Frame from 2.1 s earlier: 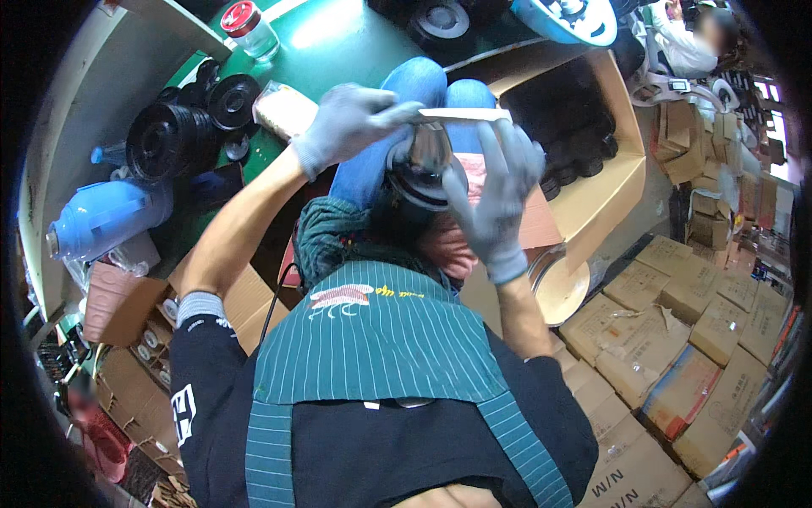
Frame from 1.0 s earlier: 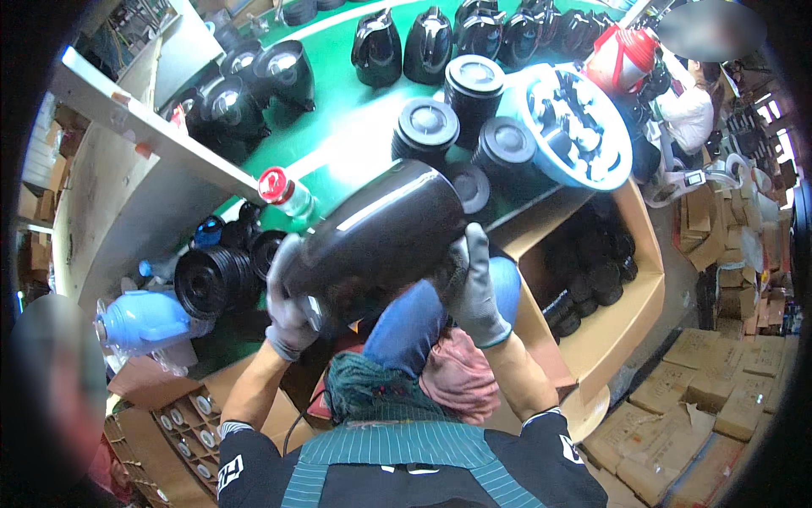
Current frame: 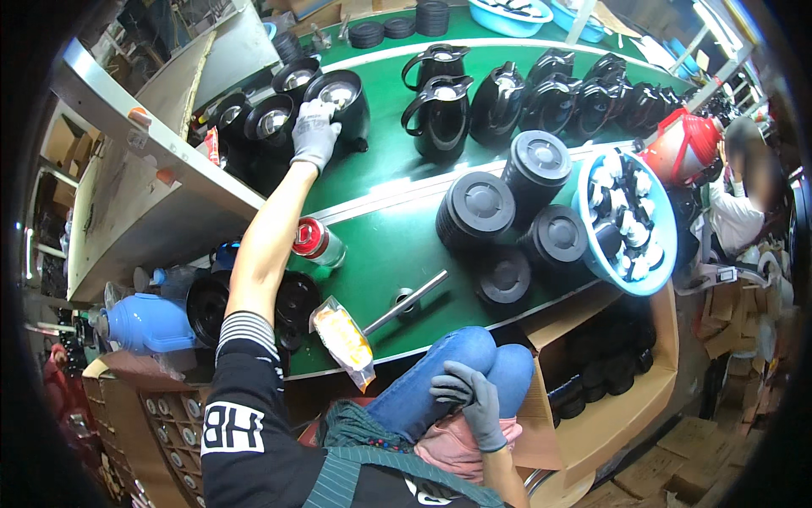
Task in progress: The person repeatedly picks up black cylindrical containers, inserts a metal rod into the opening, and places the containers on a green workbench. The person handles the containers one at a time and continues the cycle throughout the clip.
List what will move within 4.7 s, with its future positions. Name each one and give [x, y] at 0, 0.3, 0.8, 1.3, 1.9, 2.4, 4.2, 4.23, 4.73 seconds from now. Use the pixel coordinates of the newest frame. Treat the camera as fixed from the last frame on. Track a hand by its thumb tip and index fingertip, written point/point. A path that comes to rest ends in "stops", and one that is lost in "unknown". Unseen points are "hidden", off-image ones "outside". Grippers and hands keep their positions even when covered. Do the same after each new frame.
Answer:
glossy black thermos jug: [340, 109] [368, 166] [416, 396] [381, 359] [376, 346] [406, 403] [423, 440] stops
round black plastic base cap: [501, 273] [501, 273] [501, 273] [501, 273] [471, 332] [454, 442] [491, 474] [493, 478] [498, 475]
left hand: [341, 126]/[334, 108] [333, 189]/[341, 167] [343, 373]/[347, 330] [343, 341]/[346, 317] [364, 355]/[374, 338] [380, 389]/[396, 380] [377, 382]/[384, 366] [379, 382]/[385, 366] [386, 387]/[391, 367]
right hand: [474, 373]/[447, 367] [455, 364]/[463, 327] [448, 426]/[468, 410] [447, 388]/[455, 369] [442, 382]/[481, 317] [420, 479]/[454, 425] [485, 478]/[525, 424] [491, 487]/[523, 424] [491, 488]/[518, 420]

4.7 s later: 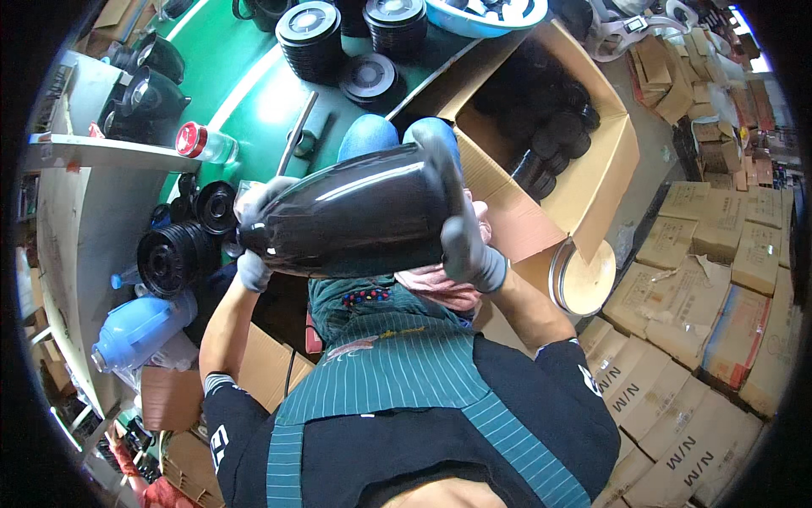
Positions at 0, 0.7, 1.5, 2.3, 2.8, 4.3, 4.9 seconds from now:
glossy black thermos jug: [351, 215] [396, 241] hidden [388, 249] hidden [392, 252] [291, 135]
metal T-handle socket wrench: [299, 137] [295, 137] [407, 176] [412, 241] [386, 237] [298, 134] hidden
round black plastic base cap: [440, 203] [396, 220] hidden [393, 243] hidden [392, 226] [353, 90]
left hand: [299, 203]/[295, 185] [300, 146]/[284, 129] [452, 248]/[430, 177] [515, 166]/[524, 188] [394, 239]/[372, 227] [302, 146]/[288, 159] [285, 193]/[255, 177]
right hand: [446, 223]/[425, 141] [390, 213]/[381, 170] [399, 171]/[416, 171] [377, 348]/[369, 325] [415, 110]/[357, 116] [401, 269]/[412, 212] [392, 111]/[353, 119]

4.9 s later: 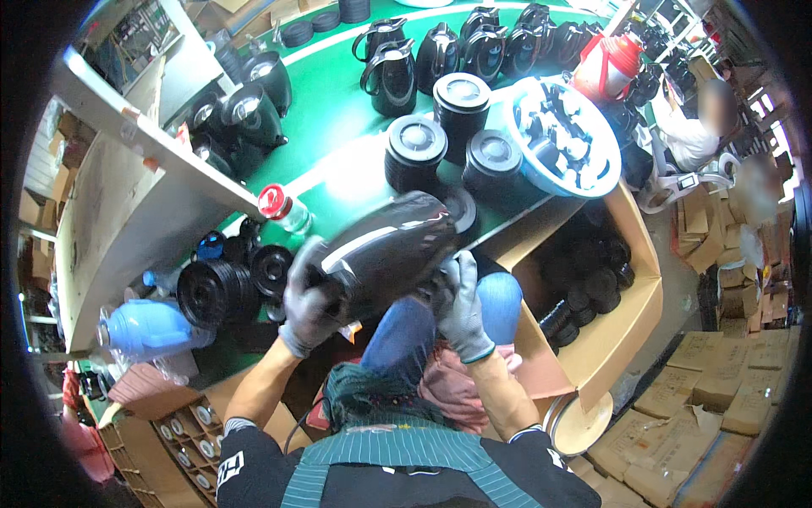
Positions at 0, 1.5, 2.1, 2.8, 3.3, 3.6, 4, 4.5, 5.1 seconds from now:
glossy black thermos jug: [381, 254] [371, 105] stops
glossy black thermos jug: [254, 116] [318, 125] [380, 312] [356, 309] [386, 326] [388, 341] [395, 326] [411, 342] [418, 312]
round black plastic base cap: [458, 208] [458, 208] [458, 208] [456, 204] [437, 339] [438, 361] [468, 340] [474, 366] [504, 322]
left hand: [356, 302]/[335, 276] [276, 143]/[299, 121] [339, 325]/[339, 294] [345, 313]/[356, 293] [357, 318]/[378, 307] [358, 326]/[380, 323] [352, 337]/[361, 302] [383, 349]/[406, 319] [355, 309]/[354, 276]
right hand: [469, 258]/[432, 249] [383, 253]/[396, 184] [416, 372]/[438, 349] [436, 224]/[464, 192] [429, 398]/[436, 322] [425, 406]/[437, 351] [472, 350]/[480, 302] [454, 409]/[461, 343] [505, 350]/[506, 298]

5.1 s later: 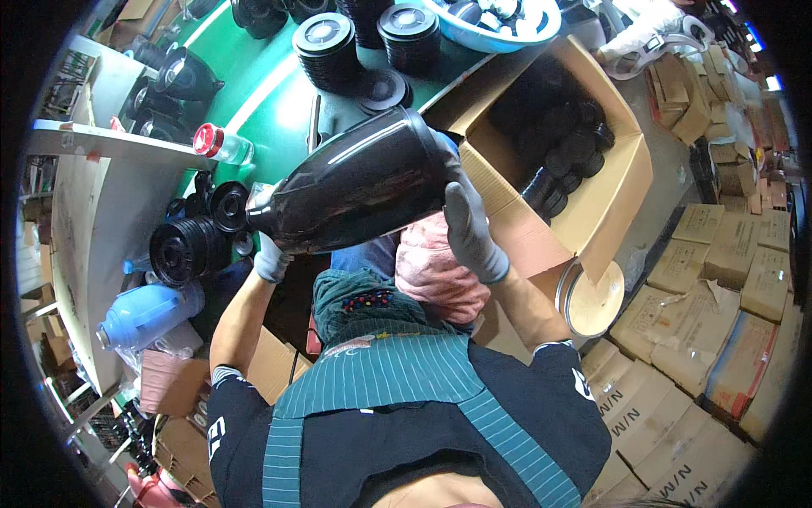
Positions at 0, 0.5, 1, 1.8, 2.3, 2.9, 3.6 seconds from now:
glossy black thermos jug: [353, 184] [350, 203] [353, 214] [366, 219] [407, 239] [400, 262] [400, 262]
metal T-handle socket wrench: [315, 130] [315, 130] [315, 130] [315, 130] [315, 130] [409, 204] [392, 230]
round black plastic base cap: [430, 155] [421, 178] [432, 201] [449, 201] [405, 221] [401, 247] [401, 247]
left hand: [306, 212]/[296, 181] [301, 216]/[306, 187] [307, 209]/[299, 167] [312, 218]/[312, 183] [332, 180]/[308, 145] [387, 218]/[409, 179] [390, 160]/[413, 159]
right hand: [445, 189]/[435, 138] [416, 190]/[403, 129] [450, 173]/[416, 176] [458, 188]/[425, 146] [401, 244]/[380, 201] [494, 152]/[453, 135] [438, 296]/[444, 300]

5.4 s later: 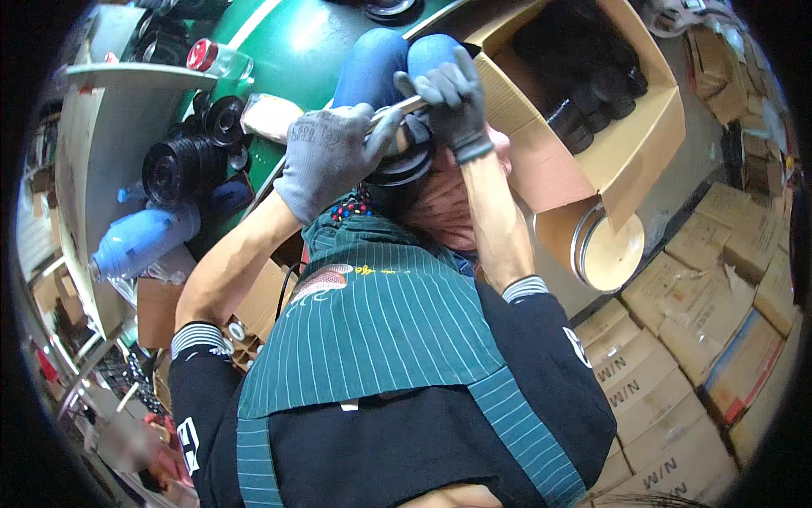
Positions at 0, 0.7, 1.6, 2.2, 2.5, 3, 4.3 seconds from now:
glossy black thermos jug: [398, 175] [398, 175] [421, 75] outside outside stops
glossy black thermos jug: outside outside outside outside outside outside [300, 106]
metal T-handle socket wrench: [397, 117] [400, 116] [304, 47] stops
round black plastic base cap: [400, 152] [400, 152] [493, 26] hidden hidden hidden hidden
left hand: [396, 122]/[365, 130] [407, 51]/[406, 80] [307, 120]/[277, 77] outside outside [201, 2]/outside [290, 105]/[280, 82]
right hand: [420, 65]/[438, 93] [488, 137]/[459, 149] [511, 62]/[491, 46] [386, 28]/[352, 42] [390, 45]/[356, 53] [374, 47]/[349, 48] [363, 23]/[365, 20]

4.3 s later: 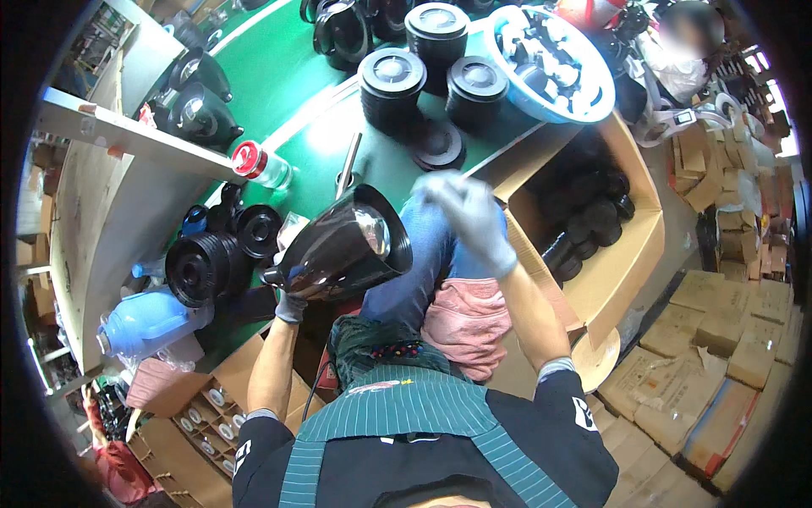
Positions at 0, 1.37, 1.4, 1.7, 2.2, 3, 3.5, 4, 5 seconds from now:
glossy black thermos jug: [343, 246] [393, 275] [393, 275] [393, 275] [405, 282] [407, 261] [398, 290] [382, 262] [406, 303]
round black plastic base cap: [436, 145] [447, 279] [448, 279] [470, 280] [491, 297] [476, 252] [477, 316] [462, 261] [485, 319]
left hand: [334, 246]/[326, 217] [357, 297]/[372, 285] [355, 296]/[369, 284] [337, 262]/[341, 244] [353, 270]/[364, 244] [343, 244]/[341, 220] [344, 262]/[357, 242] [339, 255]/[341, 232] [343, 272]/[352, 255]
right hand: [426, 193]/[423, 183] [449, 326]/[446, 267] [450, 325]/[449, 266] [471, 296]/[480, 239] [471, 333]/[480, 255] [512, 245]/[482, 222] [465, 355]/[471, 266] [483, 307]/[491, 246] [483, 359]/[501, 249]

